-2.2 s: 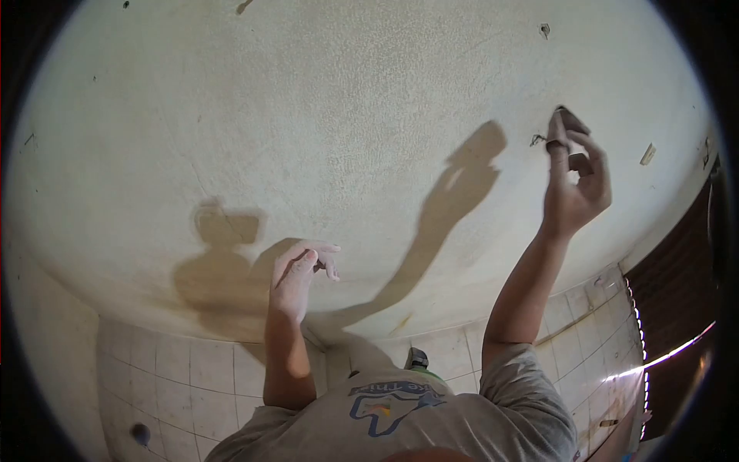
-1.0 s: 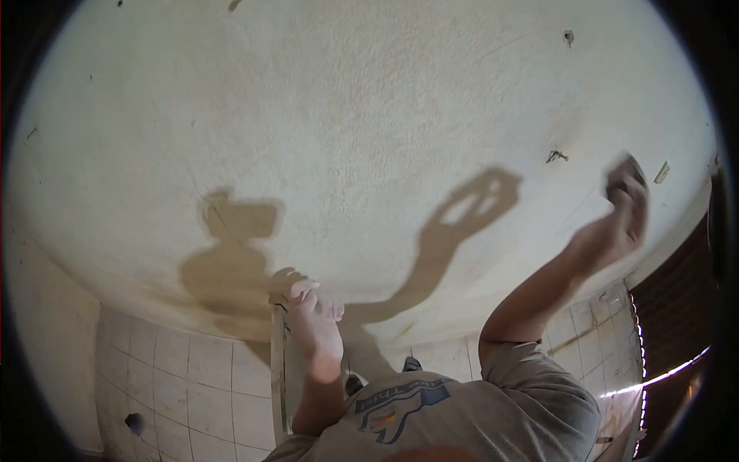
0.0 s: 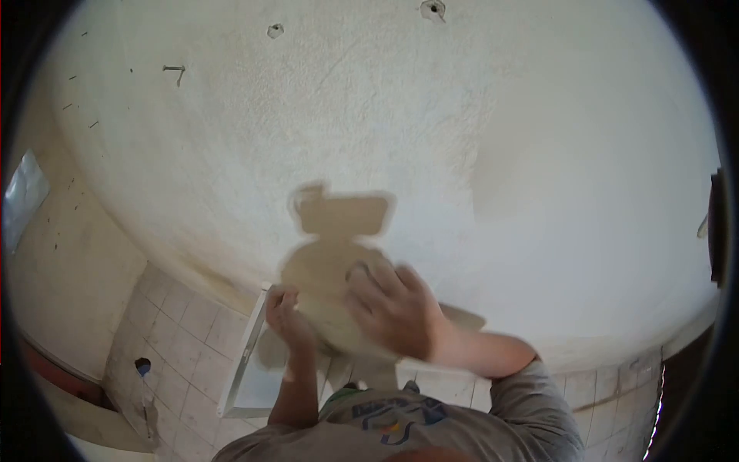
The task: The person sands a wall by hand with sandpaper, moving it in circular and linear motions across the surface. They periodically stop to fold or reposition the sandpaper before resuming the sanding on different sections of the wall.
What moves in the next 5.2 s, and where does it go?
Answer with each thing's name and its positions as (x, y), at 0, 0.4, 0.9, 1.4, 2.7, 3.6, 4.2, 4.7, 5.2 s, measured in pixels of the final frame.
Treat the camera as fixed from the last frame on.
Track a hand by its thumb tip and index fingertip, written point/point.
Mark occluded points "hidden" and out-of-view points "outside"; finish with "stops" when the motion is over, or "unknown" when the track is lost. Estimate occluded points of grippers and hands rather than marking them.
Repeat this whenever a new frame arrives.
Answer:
sheet of sandpaper: (361, 275) (375, 238) (346, 224) (332, 174) (289, 287) (485, 170) (331, 185) (261, 187) (293, 209)
left hand: (287, 293)/(294, 294) (297, 298)/(305, 303) (281, 293)/(278, 304) (210, 266)/(211, 277) (211, 272)/(220, 287) (223, 275)/(230, 297) (170, 249)/(189, 272) (201, 241)/(208, 264) (203, 248)/(210, 268)
right hand: (369, 299)/(359, 286) (370, 261)/(369, 253) (343, 233)/(343, 235) (331, 175)/(336, 181) (290, 292)/(293, 282) (447, 172)/(451, 166) (324, 172)/(324, 164) (259, 191)/(254, 200) (286, 221)/(289, 211)

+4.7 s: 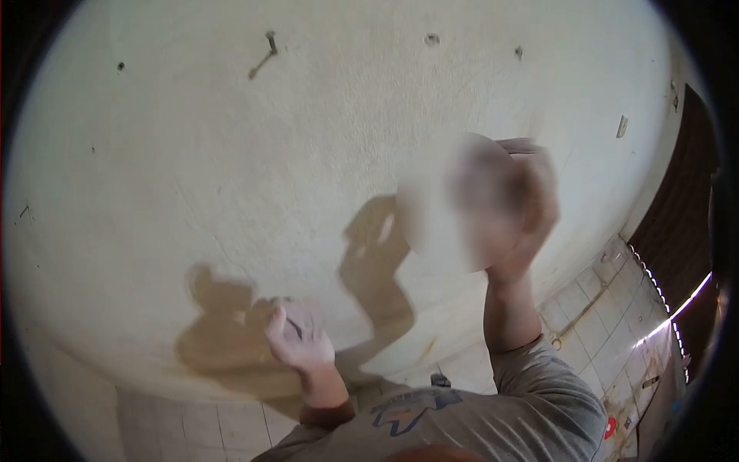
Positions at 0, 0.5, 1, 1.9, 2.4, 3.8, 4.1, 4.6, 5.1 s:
sheet of sandpaper: (499, 162) (380, 225) (413, 303) (424, 196) (382, 168) (333, 198) (238, 151) (277, 210) (293, 257)
left hand: (271, 312)/(293, 336) (284, 318)/(301, 338) (447, 348)/(434, 291) (419, 202)/(405, 176) (426, 206)/(396, 180) (402, 225)/(345, 191) (324, 177)/(238, 153) (347, 229)/(294, 217) (330, 254)/(297, 247)
right hand: (470, 174)/(488, 177) (371, 242)/(378, 227) (403, 330)/(386, 318) (522, 292)/(497, 262) (530, 293)/(487, 277) (470, 315)/(448, 291) (480, 303)/(470, 287) (530, 263)/(530, 271) (541, 267)/(543, 276)

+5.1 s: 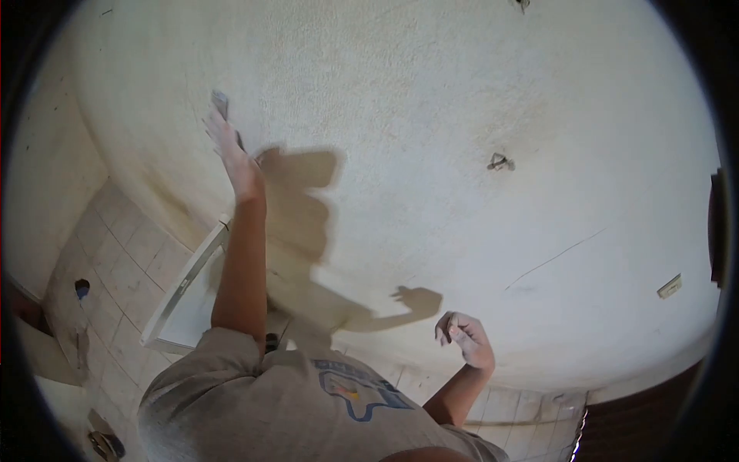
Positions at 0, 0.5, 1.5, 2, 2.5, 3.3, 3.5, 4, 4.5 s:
sheet of sandpaper: (223, 113) (266, 126) (401, 205) (342, 103) (319, 17) (367, 150) (347, 174) (312, 288) (235, 332)
left hand: (247, 128)/(239, 112) (295, 155)/(264, 125) (406, 233)/(407, 185) (360, 170)/(351, 117) (350, 90)/(318, 3) (361, 179)/(368, 139) (333, 187)/(350, 169) (305, 300)/(302, 267) (222, 328)/(228, 308)
right hand: (451, 325)/(449, 338) (438, 331)/(440, 336) (371, 333)/(387, 331) (341, 325)/(356, 325) (323, 313)/(335, 298) (352, 328)/(357, 323) (373, 335)/(376, 329) (324, 311)/(342, 294) (249, 329)/(252, 307)

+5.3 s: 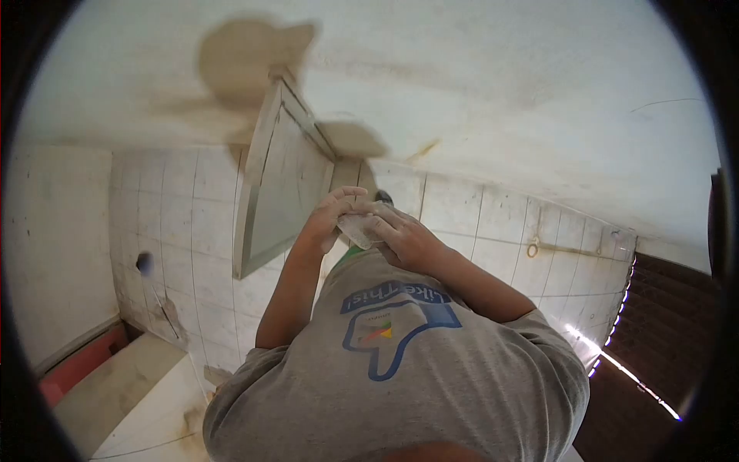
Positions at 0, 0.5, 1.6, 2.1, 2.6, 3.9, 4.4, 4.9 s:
sheet of sandpaper: (361, 226) outside outside hidden hidden outside hidden hidden
left hand: (354, 207)/(364, 191) outside (251, 18)/(282, 8) (261, 13)/(294, 19) (247, 2)/(278, 8) (268, 4)/(323, 29) (279, 31)/(319, 74) (255, 59)/(275, 80)
right hand: (377, 249)/(363, 225) outside outside unknown

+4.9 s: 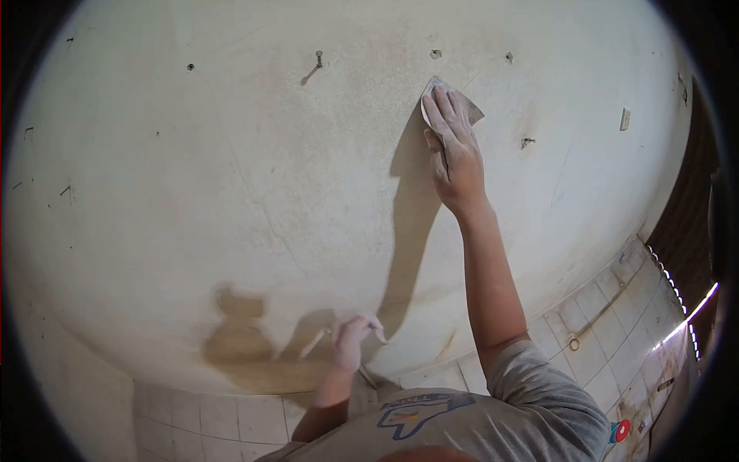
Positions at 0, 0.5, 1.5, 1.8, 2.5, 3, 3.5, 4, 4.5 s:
sheet of sandpaper: (448, 106) (423, 218) (440, 151) (429, 198) (414, 174) (413, 163) (392, 178) (392, 199) (382, 210)
left hand: (362, 317)/(377, 327) (376, 329)/(384, 333) (409, 320)/(407, 313) (378, 325)/(377, 303) (281, 280)/(272, 243) (271, 301)/(262, 259) (304, 272)/(289, 231) (316, 272)/(295, 226) (321, 272)/(295, 221)
right hand: (433, 137)/(430, 94) (411, 235)/(407, 206) (433, 186)/(422, 141) (417, 227)/(411, 187) (398, 203)/(396, 163) (397, 185)/(397, 151) (382, 211)/(370, 175) (390, 229)/(372, 194) (384, 240)/(362, 205)

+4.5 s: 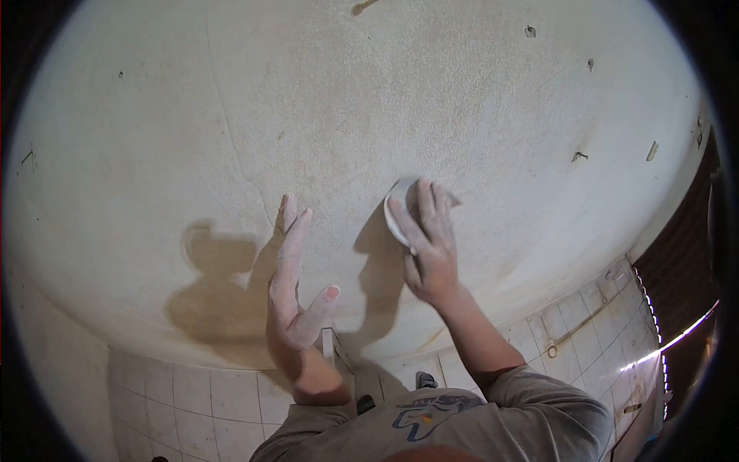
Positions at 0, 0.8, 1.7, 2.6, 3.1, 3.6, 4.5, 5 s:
sheet of sandpaper: (416, 208) (427, 160) (383, 241) (457, 188) (448, 184) (474, 181) (435, 205) (376, 232)
left hand: (334, 289)/(302, 214) (332, 286)/(307, 213) (312, 285)/(284, 223) (332, 279)/(290, 223) (332, 280)/(290, 223) (332, 278)/(291, 222) (328, 285)/(296, 230) (334, 286)/(298, 220)
right hand: (410, 244)/(393, 199) (408, 199)/(403, 153) (370, 263)/(360, 231) (443, 219)/(440, 175) (428, 210)/(427, 170) (453, 209)/(462, 169) (420, 232)/(423, 193) (370, 262)/(351, 223)

